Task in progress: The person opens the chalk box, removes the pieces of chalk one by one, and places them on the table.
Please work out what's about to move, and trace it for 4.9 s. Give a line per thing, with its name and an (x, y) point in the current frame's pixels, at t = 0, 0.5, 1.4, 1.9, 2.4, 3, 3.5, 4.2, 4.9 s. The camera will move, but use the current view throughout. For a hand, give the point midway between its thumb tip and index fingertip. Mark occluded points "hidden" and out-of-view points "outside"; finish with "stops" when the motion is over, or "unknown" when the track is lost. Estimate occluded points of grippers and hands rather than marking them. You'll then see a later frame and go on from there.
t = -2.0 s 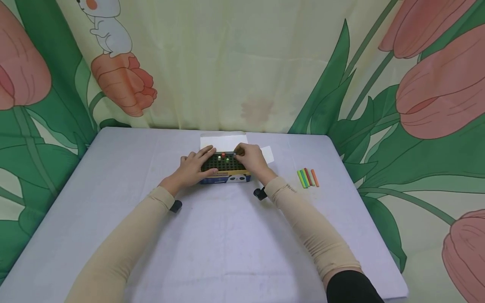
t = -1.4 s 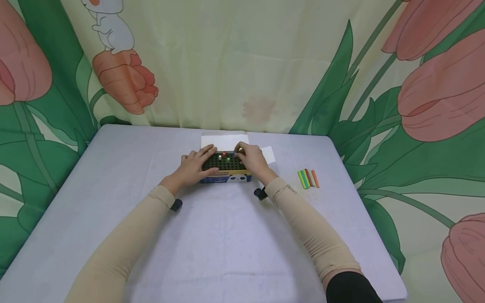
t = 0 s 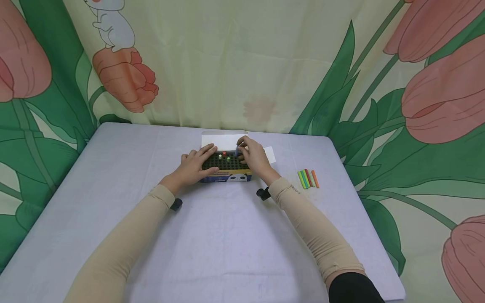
blue chalk stick: (236, 151) (238, 146) (256, 147) (284, 148) (302, 166) (302, 178) stops
right hand: (239, 147) (243, 140) (262, 134) (291, 136) (307, 155) (302, 168) (299, 172) (299, 174) (303, 156)

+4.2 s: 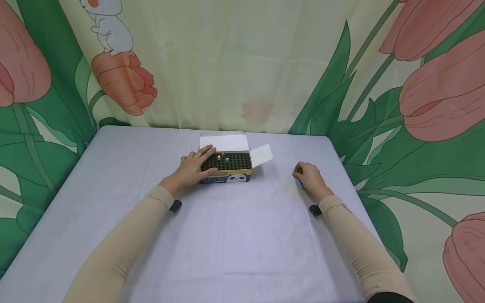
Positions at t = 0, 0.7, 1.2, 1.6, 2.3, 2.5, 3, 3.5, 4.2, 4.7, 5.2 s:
light green chalk stick: (227, 159) (227, 159) (227, 159) (227, 159) (227, 159) (227, 159) (227, 159) (227, 159) (228, 157) (230, 156) (238, 152)
right hand: (297, 174) (301, 155) (279, 118) (243, 133) (226, 157) (227, 161) (227, 160) (227, 159) (228, 155) (232, 150) (240, 141)

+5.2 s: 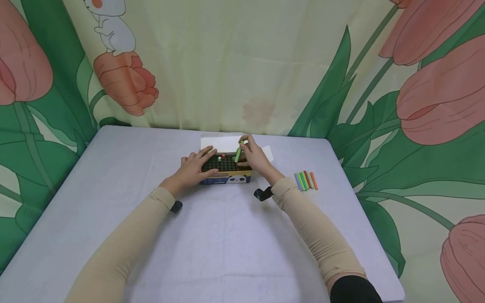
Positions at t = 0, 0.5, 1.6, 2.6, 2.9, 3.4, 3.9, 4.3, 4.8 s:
light green chalk stick: (239, 153) (252, 150) (298, 169) (297, 183) stops
right hand: (241, 142) (254, 138) (299, 157) (294, 175) (295, 177) (294, 164) (273, 132) (241, 142) (225, 155)

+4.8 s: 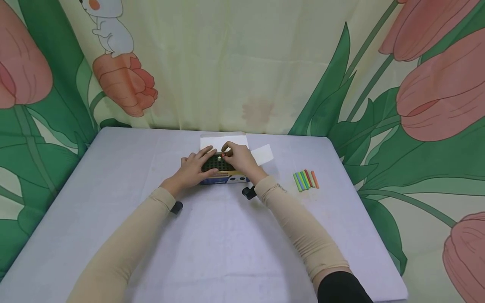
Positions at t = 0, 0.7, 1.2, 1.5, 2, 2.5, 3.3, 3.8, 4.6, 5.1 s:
red-orange chalk stick: (224, 155) (223, 154) (224, 152) (225, 150) (230, 146) (240, 144) (283, 155) (294, 175) (296, 183) (296, 184)
right hand: (224, 155) (223, 154) (224, 149) (225, 146) (229, 135) (240, 131) (283, 143) (294, 164) (295, 172) (296, 174)

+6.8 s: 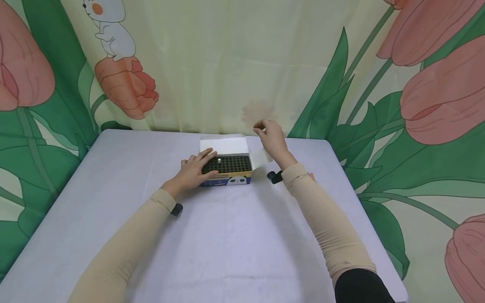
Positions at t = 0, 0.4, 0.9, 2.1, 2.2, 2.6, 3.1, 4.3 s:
pale yellow chalk stick: (219, 160) (219, 160) (220, 160) (219, 159) (219, 159) (220, 157) (220, 155) (253, 147)
right hand: (256, 129) (229, 144) (220, 161) (221, 156) (221, 156) (220, 152) (222, 148) (255, 136)

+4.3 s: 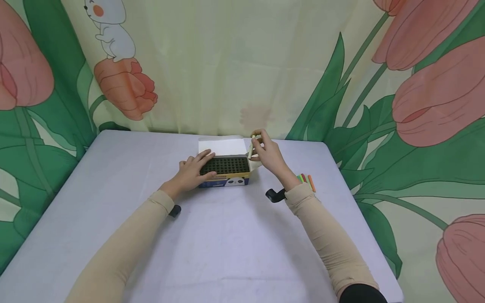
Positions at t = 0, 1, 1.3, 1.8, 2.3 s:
pale yellow chalk stick: (252, 148) (287, 169) (289, 181) (292, 188) (293, 191)
right hand: (253, 137) (287, 160) (289, 172) (291, 179) (291, 182)

